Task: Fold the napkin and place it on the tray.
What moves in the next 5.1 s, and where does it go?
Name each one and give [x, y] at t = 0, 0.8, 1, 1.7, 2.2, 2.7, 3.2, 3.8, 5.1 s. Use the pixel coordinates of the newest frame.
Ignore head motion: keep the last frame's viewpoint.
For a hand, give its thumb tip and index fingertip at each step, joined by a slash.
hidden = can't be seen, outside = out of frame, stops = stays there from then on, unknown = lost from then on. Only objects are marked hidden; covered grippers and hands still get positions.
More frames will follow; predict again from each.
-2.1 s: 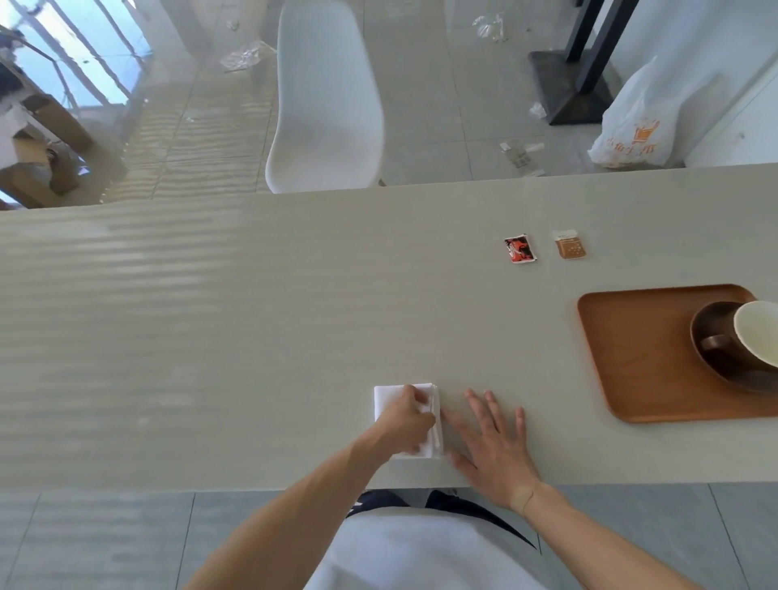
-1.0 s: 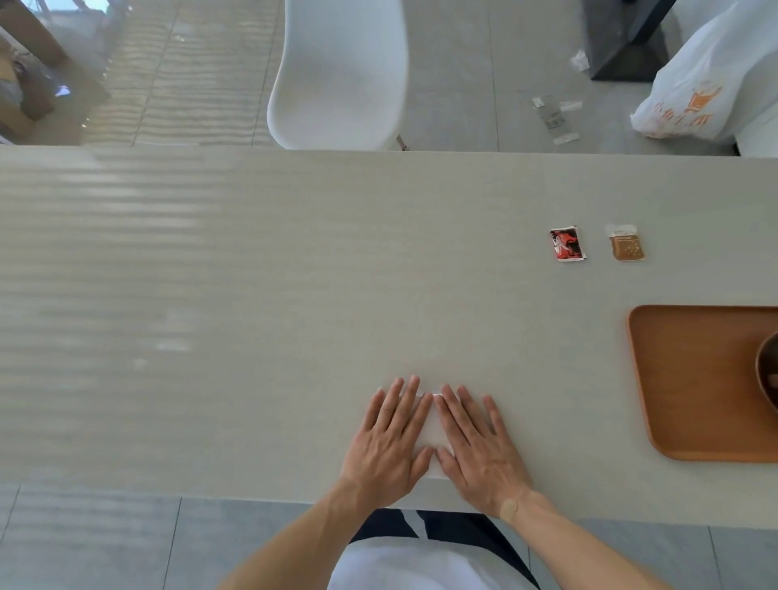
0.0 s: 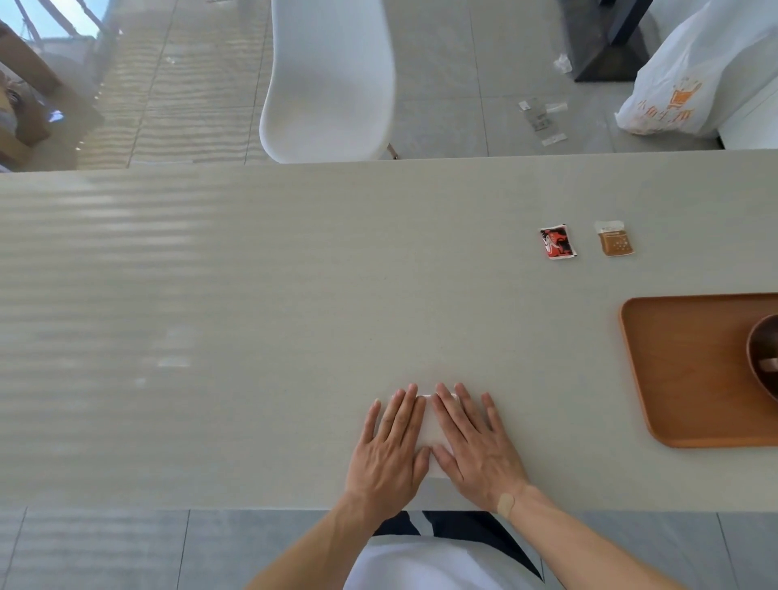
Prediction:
white folded napkin: [429, 435] [427, 438] [434, 448] [506, 466] [739, 550] outside [750, 444] [691, 400] [688, 400]
left hand: [422, 443]/[413, 400] [418, 456]/[393, 420] [410, 461]/[395, 440] [480, 487]/[472, 458] outside/[718, 533] outside [731, 446]/[721, 415] [688, 429]/[658, 378] [699, 410]/[680, 367]
right hand: [437, 445]/[440, 398] [432, 434]/[425, 385] [450, 436]/[440, 408] [531, 493]/[543, 476] outside outside outside [746, 431]/[729, 370] [715, 410]/[705, 365]

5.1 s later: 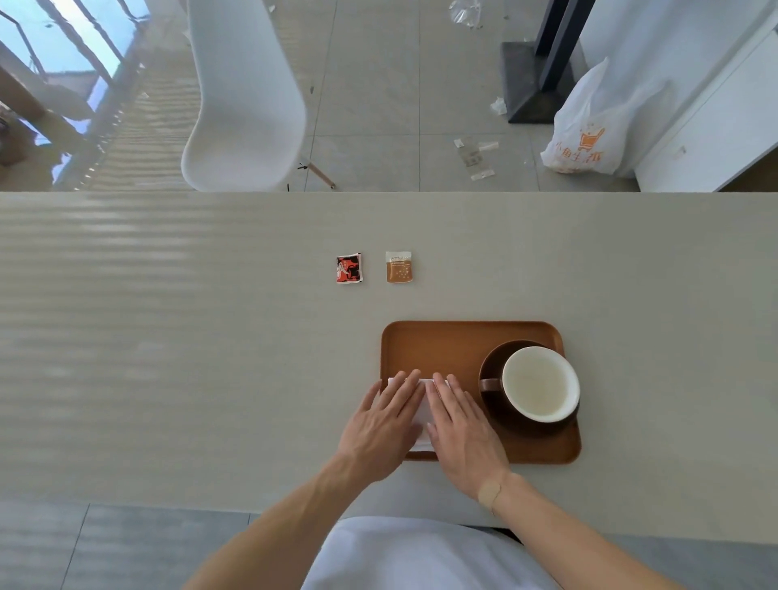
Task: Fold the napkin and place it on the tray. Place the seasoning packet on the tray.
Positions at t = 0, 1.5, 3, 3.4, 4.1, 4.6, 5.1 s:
red and black seasoning packet: [349, 269] [349, 269] [349, 270] [348, 272] [362, 290] [395, 335] [410, 350]
clear packet of brown seasoning: [399, 266] [399, 266] [398, 265] [404, 266] [442, 290] [450, 342] [444, 349]
left hand: [416, 423]/[415, 384] [404, 457]/[401, 444] [349, 271]/[346, 247] [346, 269]/[345, 257] [353, 285]/[359, 281] [389, 327]/[394, 320] [407, 335]/[410, 327]
right hand: [428, 424]/[432, 383] [450, 458]/[441, 444] [395, 272]/[397, 253] [409, 269]/[408, 253] [443, 285]/[441, 278] [450, 331]/[443, 331] [444, 334]/[440, 333]

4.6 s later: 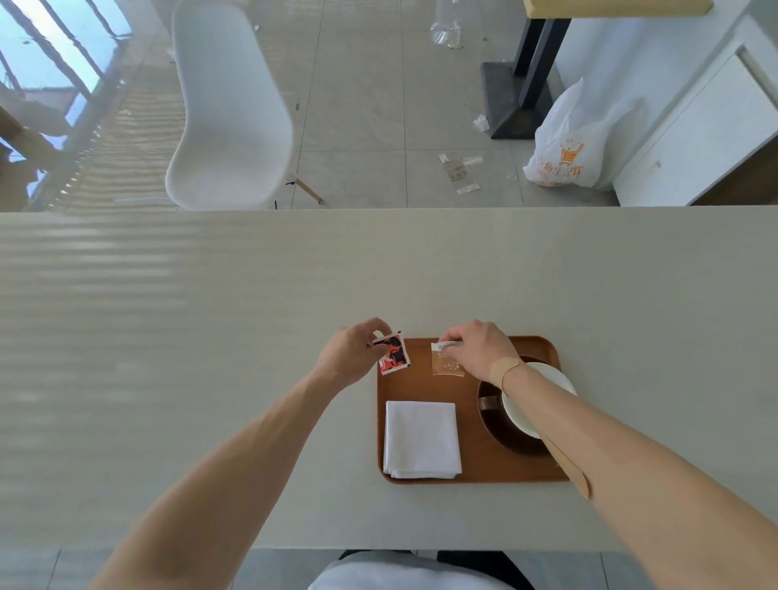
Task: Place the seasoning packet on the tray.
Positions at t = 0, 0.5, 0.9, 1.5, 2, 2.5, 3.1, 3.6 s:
red and black seasoning packet: [391, 353] [407, 366] stops
clear packet of brown seasoning: [447, 359] [441, 366] [439, 363] [440, 362] [436, 369] stops
left hand: [386, 345]/[390, 337] [403, 352]/[406, 344] [405, 353]/[403, 339] [411, 381]/[405, 348] stops
right hand: [447, 348]/[440, 348] [441, 350]/[437, 349] [435, 353]/[434, 341] [437, 375]/[436, 340] [438, 381]/[432, 349] stops

